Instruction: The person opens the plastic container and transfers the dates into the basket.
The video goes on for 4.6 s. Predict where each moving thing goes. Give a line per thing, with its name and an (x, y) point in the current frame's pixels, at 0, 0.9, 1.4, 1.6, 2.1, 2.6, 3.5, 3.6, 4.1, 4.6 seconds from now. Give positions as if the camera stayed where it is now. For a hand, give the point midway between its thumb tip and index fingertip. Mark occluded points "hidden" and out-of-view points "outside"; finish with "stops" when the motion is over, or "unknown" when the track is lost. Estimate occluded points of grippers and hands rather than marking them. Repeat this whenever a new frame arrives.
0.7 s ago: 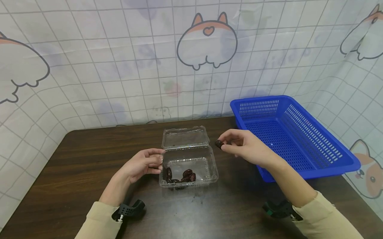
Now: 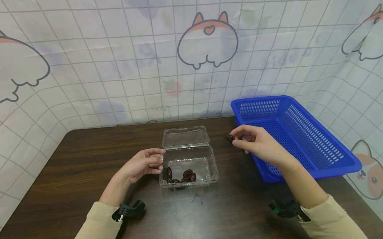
dark red date: (231, 138) (240, 136) (245, 135) (246, 137) (250, 138) (253, 137) (268, 139) (270, 140) (267, 161) (267, 161)
right hand: (229, 138) (238, 137) (243, 136) (244, 137) (248, 137) (251, 137) (267, 139) (268, 140) (268, 139) (255, 137)

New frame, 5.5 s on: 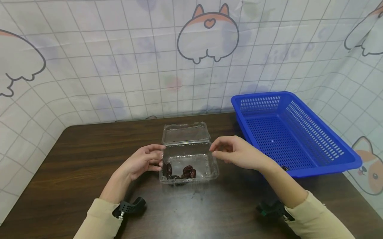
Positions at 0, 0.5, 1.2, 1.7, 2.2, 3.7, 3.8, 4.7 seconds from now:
right hand: (210, 152) (197, 158) (190, 160) (189, 161) (188, 162) (183, 169) stops

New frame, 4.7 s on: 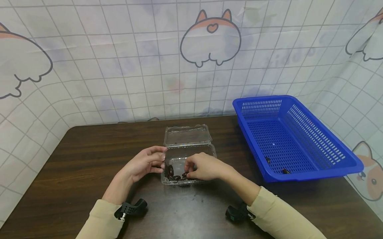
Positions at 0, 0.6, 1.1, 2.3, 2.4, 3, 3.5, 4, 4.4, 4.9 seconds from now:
dark red date: (185, 175) (186, 175) (184, 170) (186, 165) (186, 165) (189, 163) (197, 159) (206, 155) (210, 154) (214, 152)
right hand: (186, 173) (186, 173) (186, 169) (185, 164) (186, 164) (189, 162) (196, 159) (205, 155) (209, 154) (213, 151)

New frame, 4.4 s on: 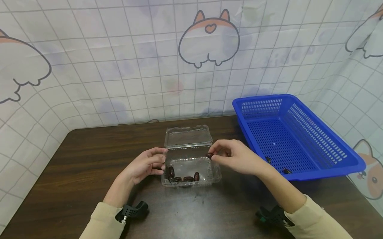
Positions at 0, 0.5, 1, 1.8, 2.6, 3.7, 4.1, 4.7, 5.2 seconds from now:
dark red date: (210, 155) (214, 153) (223, 150) (237, 145) (244, 143) (256, 138) (260, 138) (263, 138) (264, 138)
right hand: (209, 156) (213, 152) (221, 150) (235, 146) (241, 143) (253, 138) (257, 137) (261, 137) (261, 138)

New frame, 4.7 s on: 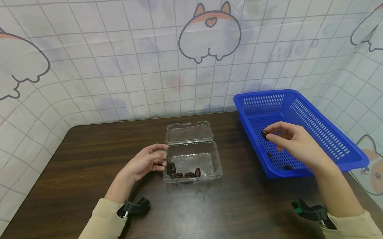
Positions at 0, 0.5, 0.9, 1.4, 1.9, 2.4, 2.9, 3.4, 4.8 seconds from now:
dark red date: (265, 134) (266, 134) (266, 135) (273, 159) stops
right hand: (262, 133) (263, 134) (263, 135) (261, 135) (254, 132) (256, 131) (248, 131) (227, 140) (195, 166)

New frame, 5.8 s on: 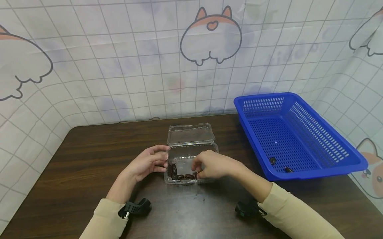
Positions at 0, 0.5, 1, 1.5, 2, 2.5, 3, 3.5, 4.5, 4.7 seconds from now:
dark red date: (198, 175) (197, 175) (196, 172) (200, 173) (207, 167) (212, 163) (217, 162) (222, 161) (228, 159) (234, 156)
right hand: (195, 173) (196, 174) (194, 169) (197, 169) (204, 163) (209, 159) (214, 159) (219, 157) (225, 155) (231, 151)

